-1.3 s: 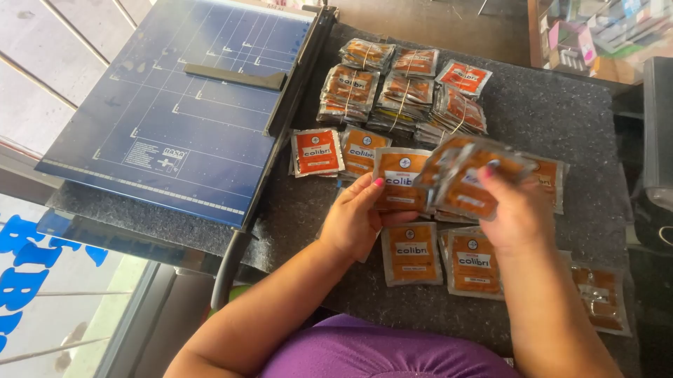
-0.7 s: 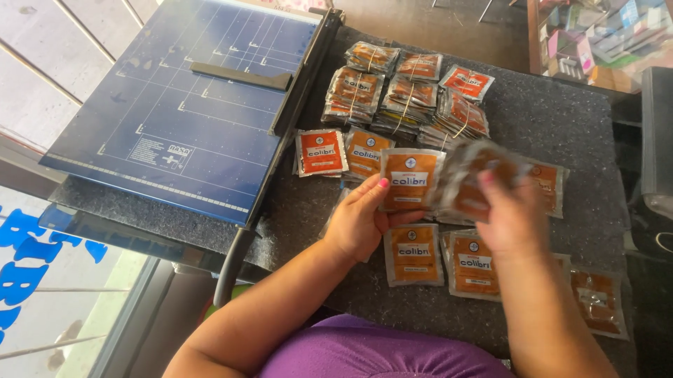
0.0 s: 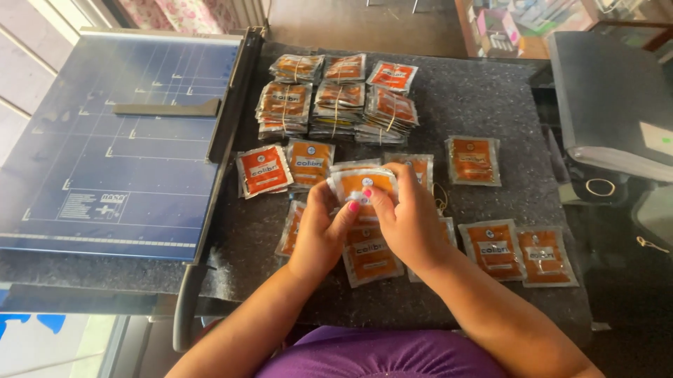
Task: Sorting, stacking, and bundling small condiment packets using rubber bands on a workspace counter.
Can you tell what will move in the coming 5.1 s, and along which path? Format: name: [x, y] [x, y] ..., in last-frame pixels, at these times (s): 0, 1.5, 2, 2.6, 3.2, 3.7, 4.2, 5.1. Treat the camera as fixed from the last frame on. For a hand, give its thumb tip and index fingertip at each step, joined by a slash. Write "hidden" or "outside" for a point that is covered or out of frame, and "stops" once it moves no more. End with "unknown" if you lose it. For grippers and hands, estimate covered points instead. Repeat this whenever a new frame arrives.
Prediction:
thick stack of orange packets: [365, 187] [338, 197] [334, 192] [344, 202] [364, 233] [371, 214] [339, 189] [336, 190]
small bunch of orange packets: [473, 161] [486, 130] [348, 183] hidden hidden hidden hidden hidden
left hand: [355, 206]/[340, 184] [327, 184]/[371, 198] [316, 179]/[363, 186] [344, 204]/[353, 183] [354, 208]/[373, 225] [357, 210]/[375, 205] [329, 192]/[343, 182] [325, 189]/[331, 183]
right hand: [367, 191]/[383, 172] [501, 137]/[501, 115] [358, 216]/[340, 176] [334, 240]/[351, 182] [341, 285]/[367, 170] [358, 264]/[381, 155] [450, 185]/[454, 173] [425, 198]/[424, 187]

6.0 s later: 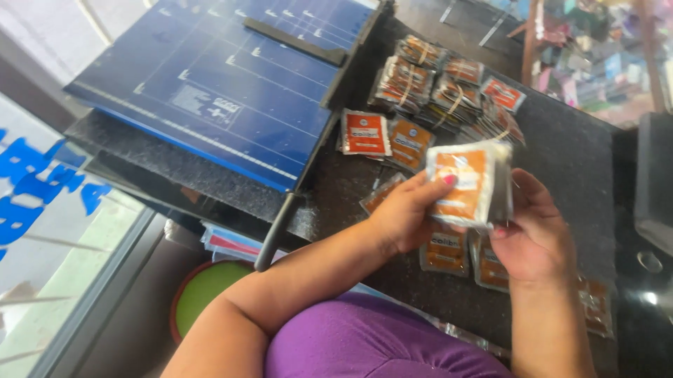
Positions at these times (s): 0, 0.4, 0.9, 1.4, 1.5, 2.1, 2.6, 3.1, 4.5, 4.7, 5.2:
thick stack of orange packets: [466, 186] [449, 172] [469, 189] [483, 219] [483, 229] [473, 200] [459, 191] [486, 196] [419, 60] stops
rubber band: [558, 218] [565, 223] [524, 220] [491, 206] [493, 214] [474, 187] [456, 175] [485, 189] [420, 60] stops
orange colibri packet: [383, 194] [383, 194] [383, 194] [383, 194] [383, 194] [383, 194] [383, 194] [383, 194] [383, 194] [383, 194] [412, 207]
left hand: [453, 182]/[462, 177] [442, 173]/[432, 157] [465, 194]/[446, 171] [478, 232]/[459, 197] [480, 235]/[461, 198] [478, 207]/[447, 185] [475, 198]/[443, 180] [471, 195]/[454, 177] [476, 231]/[472, 214] [473, 228]/[472, 216] [413, 203]/[401, 176]
right hand: [513, 210]/[513, 174] [585, 227]/[548, 206] [509, 251]/[512, 191] [484, 213]/[502, 163] [493, 209]/[504, 161] [493, 206]/[504, 190] [438, 216]/[482, 190] [508, 206]/[504, 197] [436, 60]/[440, 89] [451, 70]/[458, 67] [608, 237]/[618, 212]

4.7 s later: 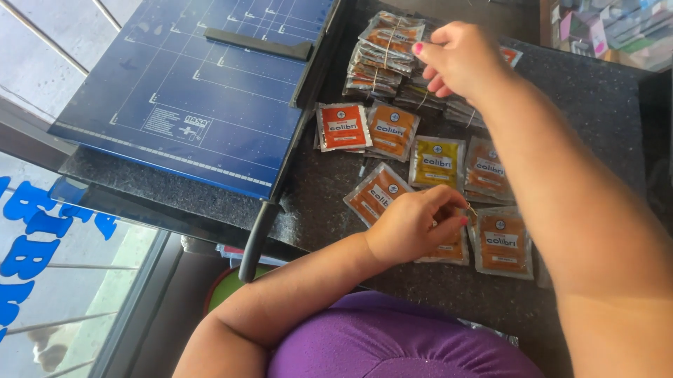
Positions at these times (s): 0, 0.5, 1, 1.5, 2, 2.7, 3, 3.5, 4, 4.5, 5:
orange colibri packet: [379, 195] [399, 202] [381, 203] [366, 183] stops
light orange colibri packet: [445, 242] [445, 242] [445, 242] [445, 242] [447, 239] [438, 235] [415, 222] stops
bunch of dark orange packets: [571, 264] [571, 264] [571, 264] [574, 263] [586, 250] [580, 234] [548, 227] [533, 229] [509, 228] [462, 218] [471, 216]
left hand: [462, 219]/[460, 206] [401, 198]/[383, 171] [372, 188]/[363, 173] [401, 195]/[400, 165] [435, 276]/[448, 205] [421, 224]/[435, 194] [400, 202]/[414, 185] [397, 177]/[393, 179] [369, 207]/[360, 209] [375, 205]/[393, 210] [391, 221]/[386, 225]
right hand: [419, 50]/[430, 44] [628, 209]/[641, 177] [607, 278]/[648, 253] [576, 262]/[584, 226] [601, 239]/[604, 234] [601, 221]/[610, 211] [571, 214]/[576, 207] [555, 215]/[560, 209] [528, 213]/[529, 207] [471, 197]/[472, 200] [482, 193]/[483, 196]

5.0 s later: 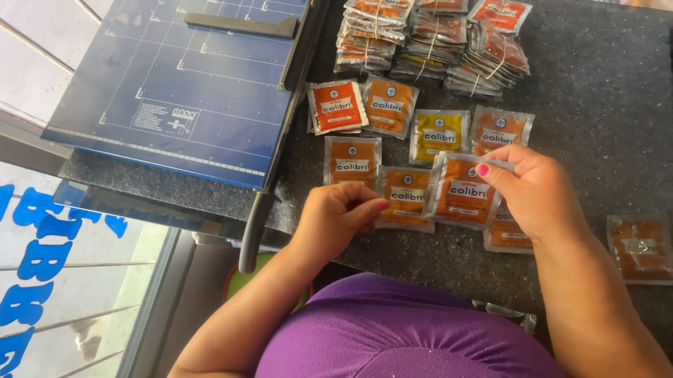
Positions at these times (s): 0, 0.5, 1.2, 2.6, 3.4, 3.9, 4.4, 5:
orange colibri packet: [352, 165] [352, 165] [354, 170] [324, 171] stops
light orange colibri packet: [406, 198] [406, 198] [406, 198] [408, 188] [433, 179] [435, 172] stops
bunch of dark orange packets: [466, 190] [472, 181] [507, 160] [476, 177] [478, 176] [562, 142] [493, 181] [396, 147]
yellow-orange colibri packet: hidden hidden hidden hidden [398, 187] [457, 174] [449, 186] hidden
left hand: [383, 201]/[379, 206] [349, 203]/[318, 155] [327, 181]/[325, 156] [386, 223]/[399, 194] [421, 232]/[427, 211] [424, 191]/[432, 184] [426, 210]/[440, 189] [393, 168]/[385, 138]
right hand: [481, 165]/[483, 168] [492, 158]/[493, 158] [543, 141]/[546, 140] [502, 155]/[500, 152] [512, 155]/[509, 149] [593, 132]/[590, 132] [511, 154]/[515, 154] [497, 142]/[491, 120]

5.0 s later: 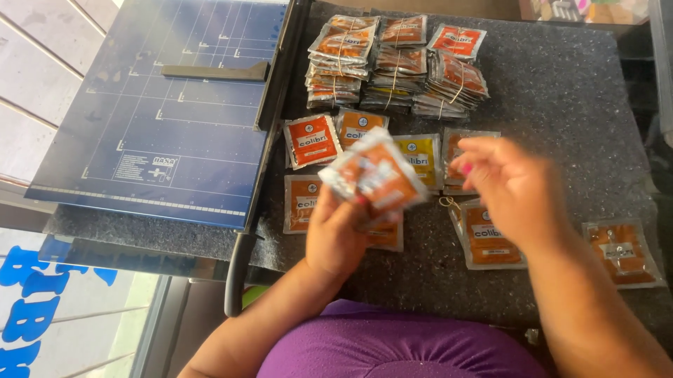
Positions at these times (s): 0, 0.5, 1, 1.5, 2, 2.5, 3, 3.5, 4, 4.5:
small pile of orange packets: [491, 235] [491, 235] [491, 235] [491, 235] [491, 235] [491, 235] [491, 235] [491, 235] [489, 240] [518, 226]
bunch of dark orange packets: [373, 175] [361, 173] [371, 178] [361, 174] [378, 191] [346, 210] [367, 209] [361, 191] stops
yellow colibri packets: [416, 161] [412, 159] [435, 131] [459, 123] [452, 128] [412, 189] [399, 170] [378, 179] [382, 186] [382, 189]
yellow-orange colibri packet: hidden hidden [376, 208] [383, 208] [363, 160] hidden hidden hidden hidden hidden
left hand: [370, 198]/[359, 169] [352, 195]/[339, 159] [360, 188]/[356, 160] [354, 198]/[357, 179] [363, 193]/[364, 168] [345, 200]/[360, 200] [353, 199]/[372, 180] [351, 194]/[358, 161] [351, 192]/[373, 174] [351, 191]/[368, 173]
right hand: [465, 165]/[457, 144] [421, 189]/[416, 171] [460, 151]/[452, 138] [481, 143]/[472, 121] [471, 150]/[465, 127] [438, 190]/[433, 186] [397, 202]/[404, 196] [530, 198]/[537, 186] [500, 225]/[501, 219] [539, 214]/[548, 204]

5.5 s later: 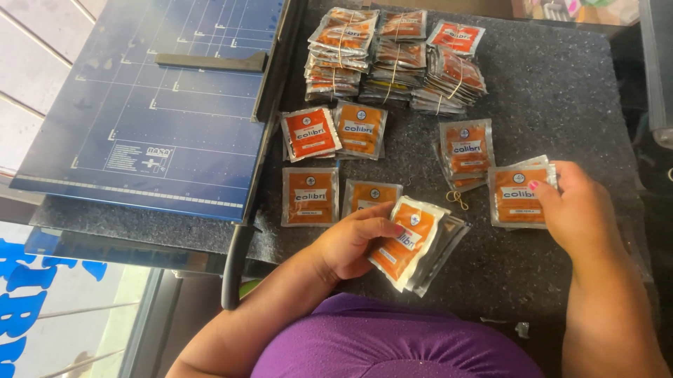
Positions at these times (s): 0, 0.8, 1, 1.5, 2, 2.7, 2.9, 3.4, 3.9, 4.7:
small pile of orange packets: [523, 194] [541, 185] [542, 188] [525, 200] [517, 201] stops
bunch of dark orange packets: [410, 244] [397, 220] [395, 217] [396, 215] [394, 215] [392, 212] [392, 211] [379, 202] [369, 200] [397, 262]
shiny orange colibri packet: hidden hidden hidden hidden hidden [608, 252] [616, 255] [545, 177] [487, 151] [507, 127]
yellow colibri packets: [442, 254] [428, 225] [425, 223] [425, 221] [423, 221] [422, 218] [423, 216] [404, 206] [391, 200] [429, 276]
left hand: [400, 231]/[416, 215] [387, 217]/[402, 200] [387, 215]/[400, 198] [386, 213]/[401, 196] [386, 213]/[402, 196] [384, 210]/[399, 193] [384, 210]/[397, 192] [373, 197]/[394, 179] [360, 183]/[387, 170] [399, 252]/[424, 230]
right hand: [539, 185]/[545, 173] [558, 179]/[566, 172] [560, 179]/[568, 178] [564, 180]/[552, 195] [586, 178]/[588, 170] [580, 242]/[635, 228] [614, 227]/[627, 230] [558, 154]/[568, 153] [497, 126]/[504, 132] [528, 105]/[536, 110]

